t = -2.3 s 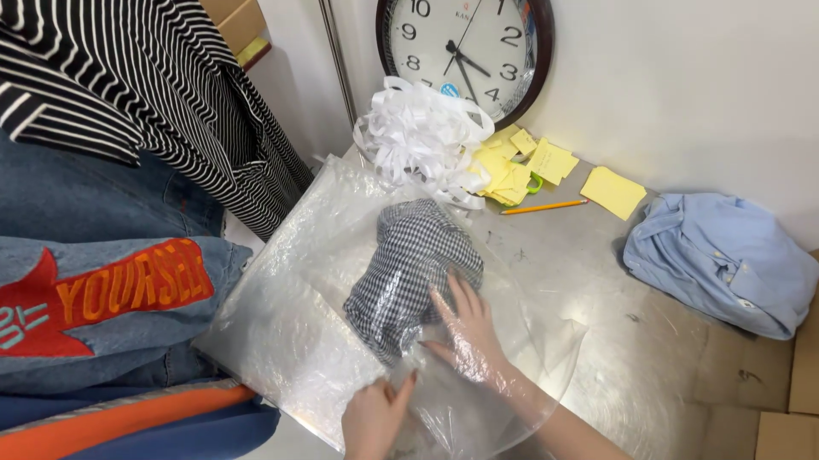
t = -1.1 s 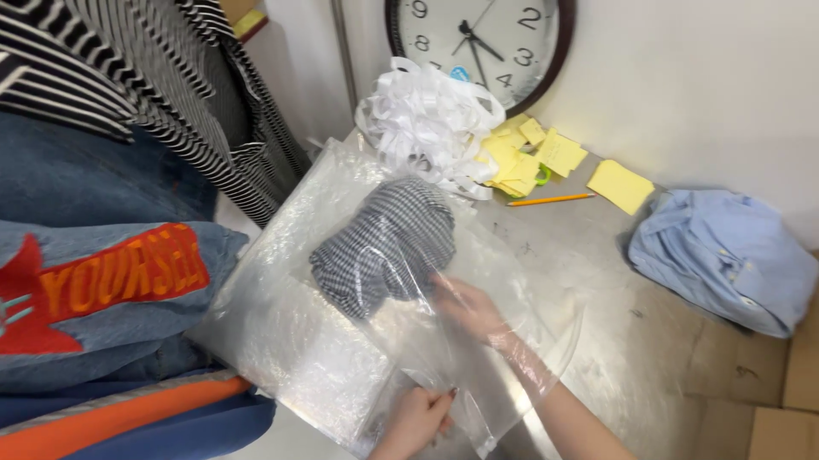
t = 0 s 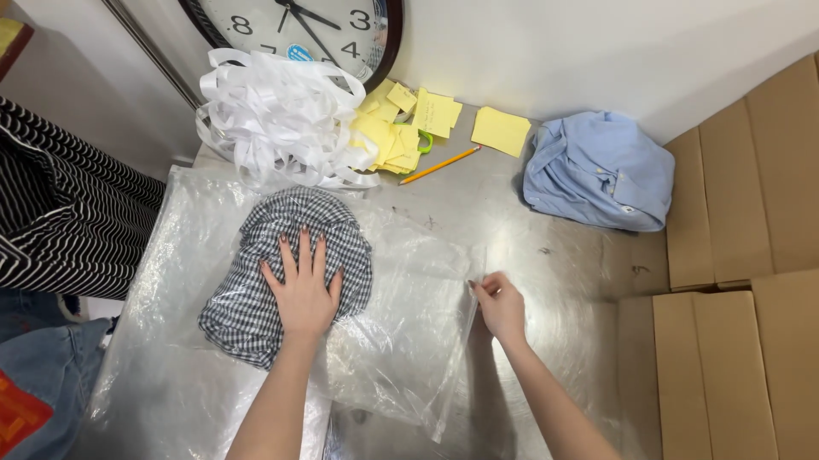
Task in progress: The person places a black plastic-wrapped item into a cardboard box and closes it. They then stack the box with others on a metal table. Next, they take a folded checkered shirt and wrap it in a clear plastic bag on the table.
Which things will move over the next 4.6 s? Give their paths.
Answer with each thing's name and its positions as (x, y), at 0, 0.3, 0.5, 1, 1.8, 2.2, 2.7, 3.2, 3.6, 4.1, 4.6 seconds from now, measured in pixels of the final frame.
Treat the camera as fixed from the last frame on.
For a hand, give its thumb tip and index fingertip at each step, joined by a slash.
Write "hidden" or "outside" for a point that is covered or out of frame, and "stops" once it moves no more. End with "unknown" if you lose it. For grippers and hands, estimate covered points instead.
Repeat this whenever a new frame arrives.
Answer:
black-and-white checkered shirt: (289, 271) (297, 270) (297, 270) (297, 270) (297, 270) (297, 270) (297, 270) (297, 270) (297, 270) (297, 270) (349, 284)
clear plastic zip bag: (352, 307) (352, 302) (352, 300) (356, 301) (353, 312) (356, 316) (355, 317) (356, 311) (363, 308) (370, 317) (418, 328)
left hand: (339, 269)/(323, 237) (340, 266)/(324, 233) (344, 265)/(328, 232) (416, 362)/(402, 320) (428, 437)/(436, 458) (440, 437)/(443, 455) (454, 436)/(456, 452) (461, 434)/(460, 457) (457, 448)/outside outside (438, 444)/(418, 398)
right hand: (475, 290)/(481, 290) (420, 284)/(425, 249) (436, 272)/(444, 235) (436, 362)/(441, 317) (444, 423)/(452, 437) (449, 430)/(463, 444) (451, 428)/(465, 452) (473, 349)/(474, 363) (500, 269)/(503, 278) (491, 283)/(489, 307) (537, 294)/(544, 312)

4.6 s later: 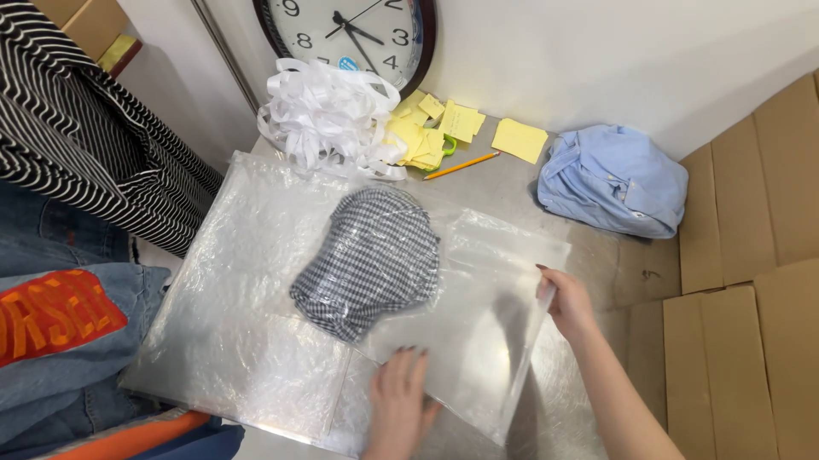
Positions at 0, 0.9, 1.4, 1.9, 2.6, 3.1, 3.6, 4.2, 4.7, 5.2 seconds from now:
black-and-white checkered shirt: (371, 261) (460, 292) (457, 293) (454, 290) (457, 287) (456, 286) (455, 287) (454, 286) (456, 283) (457, 280)
clear plastic zip bag: (429, 296) (464, 291) (457, 293) (456, 290) (464, 280) (464, 276) (462, 282) stops
left hand: (439, 405)/(423, 352) (416, 330)/(444, 335) (419, 328)/(392, 322) (417, 367)/(417, 374) (456, 280)/(442, 247) (453, 278)/(440, 246) (453, 281)/(439, 250) (454, 282)/(439, 250) (458, 398)/(449, 333) (421, 346)/(431, 324)
right hand: (541, 275)/(546, 290) (504, 224)/(488, 229) (463, 260)/(465, 231) (461, 260)/(465, 231) (455, 258)/(459, 228) (452, 256)/(456, 227) (450, 258)/(455, 229) (496, 274)/(503, 244) (543, 339)/(531, 286) (551, 304)/(541, 291)

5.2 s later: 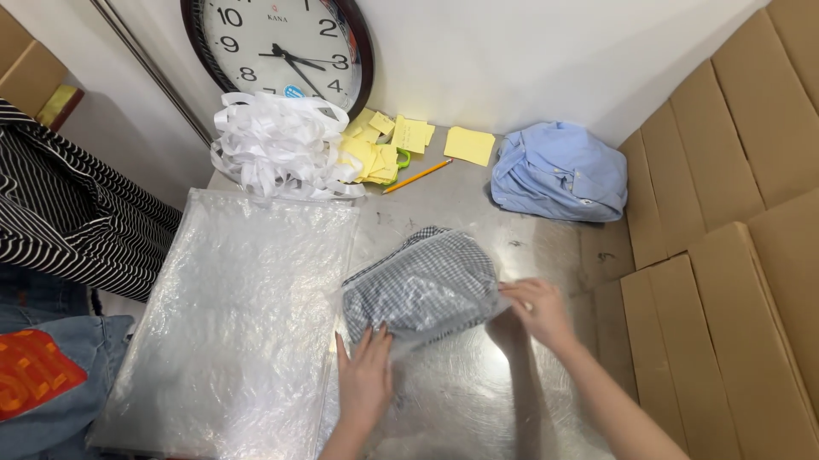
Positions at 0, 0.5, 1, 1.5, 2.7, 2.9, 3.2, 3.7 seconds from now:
black-and-white checkered shirt: (420, 289) (465, 333) (456, 320) (454, 319) (441, 337) (369, 311) (252, 287) (230, 291)
clear plastic zip bag: (422, 293) (465, 332) (456, 320) (454, 320) (441, 337) (369, 312) (253, 288) (231, 292)
left hand: (387, 359)/(394, 336) (389, 279)/(382, 274) (444, 318)/(437, 286) (443, 315)/(437, 286) (365, 321)/(364, 327) (283, 293)/(281, 301) (157, 279)/(135, 271) (242, 291)/(207, 272)
right hand: (508, 300)/(498, 288) (538, 272)/(537, 262) (458, 317)/(475, 283) (454, 316)/(471, 283) (514, 335)/(541, 350) (442, 310)/(452, 320) (332, 290)/(340, 291) (258, 325)/(266, 280)

